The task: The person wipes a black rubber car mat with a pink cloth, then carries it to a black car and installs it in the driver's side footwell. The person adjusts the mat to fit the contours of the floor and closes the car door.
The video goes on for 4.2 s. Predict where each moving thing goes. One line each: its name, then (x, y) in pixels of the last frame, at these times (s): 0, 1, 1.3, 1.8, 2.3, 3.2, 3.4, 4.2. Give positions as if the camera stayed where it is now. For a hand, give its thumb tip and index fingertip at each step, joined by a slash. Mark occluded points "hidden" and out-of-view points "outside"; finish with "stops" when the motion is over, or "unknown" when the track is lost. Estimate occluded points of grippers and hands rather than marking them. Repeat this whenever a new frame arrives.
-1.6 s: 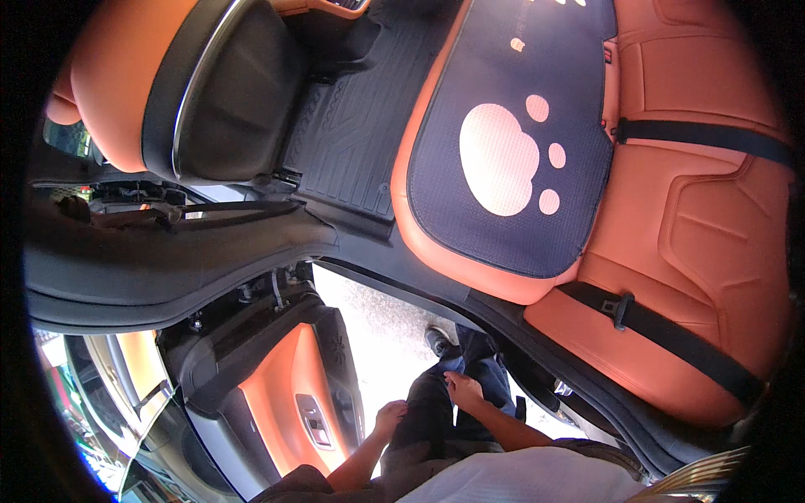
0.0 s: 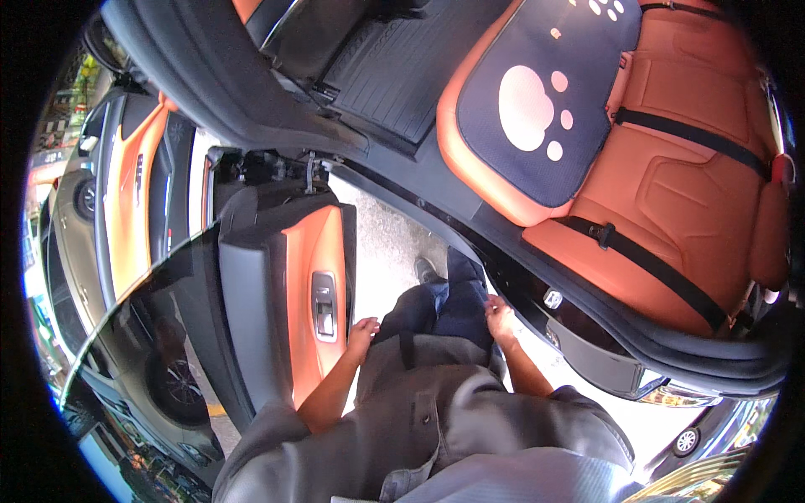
left hand: (374, 318)/(377, 319) (362, 317)/(365, 316) (367, 322)/(368, 321) (377, 323)/(376, 317) (379, 324)/(378, 321) (389, 292)/(387, 290) stops
right hand: (490, 306)/(489, 295) (517, 309)/(516, 302) (523, 305)/(522, 294) (529, 311)/(528, 299) (531, 310)/(530, 300) (544, 316)/(543, 305) (541, 319)/(540, 309) (535, 317)/(534, 308)

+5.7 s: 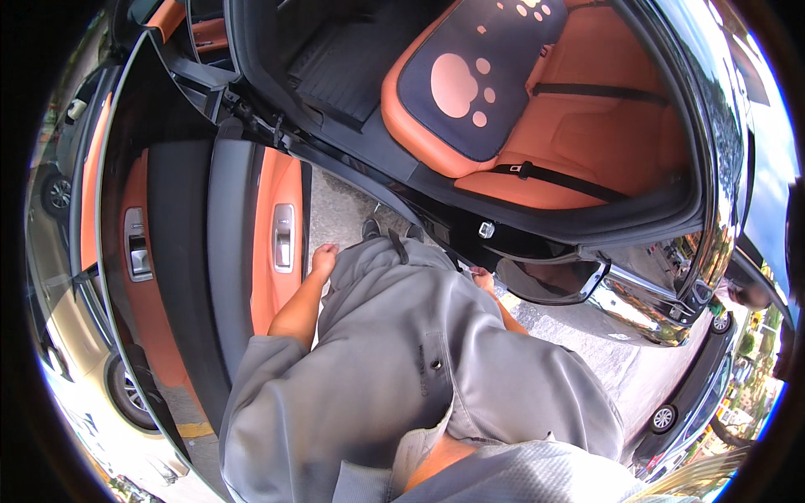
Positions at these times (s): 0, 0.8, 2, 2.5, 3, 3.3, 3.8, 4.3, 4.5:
black rear car door with orange inner panel: (214, 255) (214, 255) (214, 255) (214, 255) (214, 255) (225, 257) (220, 266) (222, 275) (227, 278)
left hand: (337, 245)/(335, 247) (333, 258)/(333, 259) (364, 399)/(369, 395) (255, 467)/(255, 457) (212, 455)/(204, 444) (212, 446)/(203, 433) (227, 459)/(222, 445) (249, 466)/(235, 452) (256, 471)/(242, 455)
right hand: (471, 272)/(469, 267) (473, 265)/(473, 261) (472, 343)/(473, 336) (479, 365)/(477, 358) (472, 386)/(474, 380) (461, 397)/(462, 390) (471, 405)/(472, 398) (462, 402)/(463, 396) (459, 400)/(460, 394)

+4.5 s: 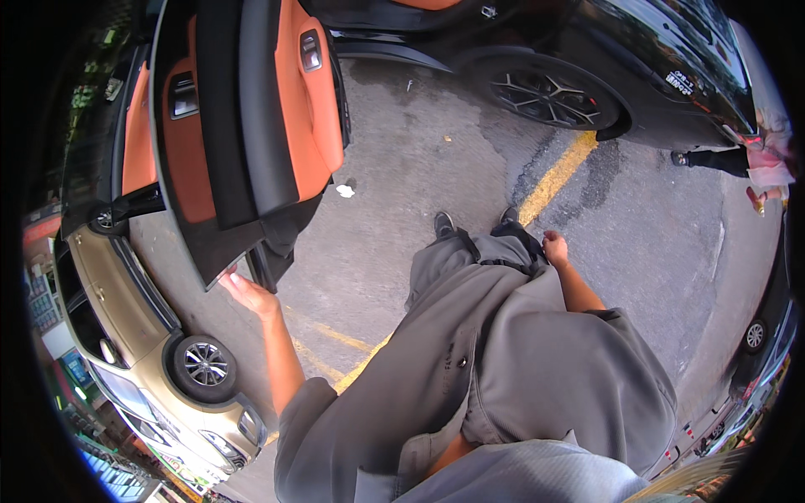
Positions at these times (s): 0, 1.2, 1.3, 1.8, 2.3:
black rear car door with orange inner panel: (258, 126) outside outside stops
left hand: (232, 276)/(222, 255) (561, 88)/(554, 85) (516, 152)/(511, 152) (428, 286)/(429, 290) (471, 255)/(471, 257)
right hand: (545, 239)/(544, 235) (585, 275)/(584, 270) (586, 269)/(585, 264) (594, 255)/(592, 251) (574, 320)/(573, 316)

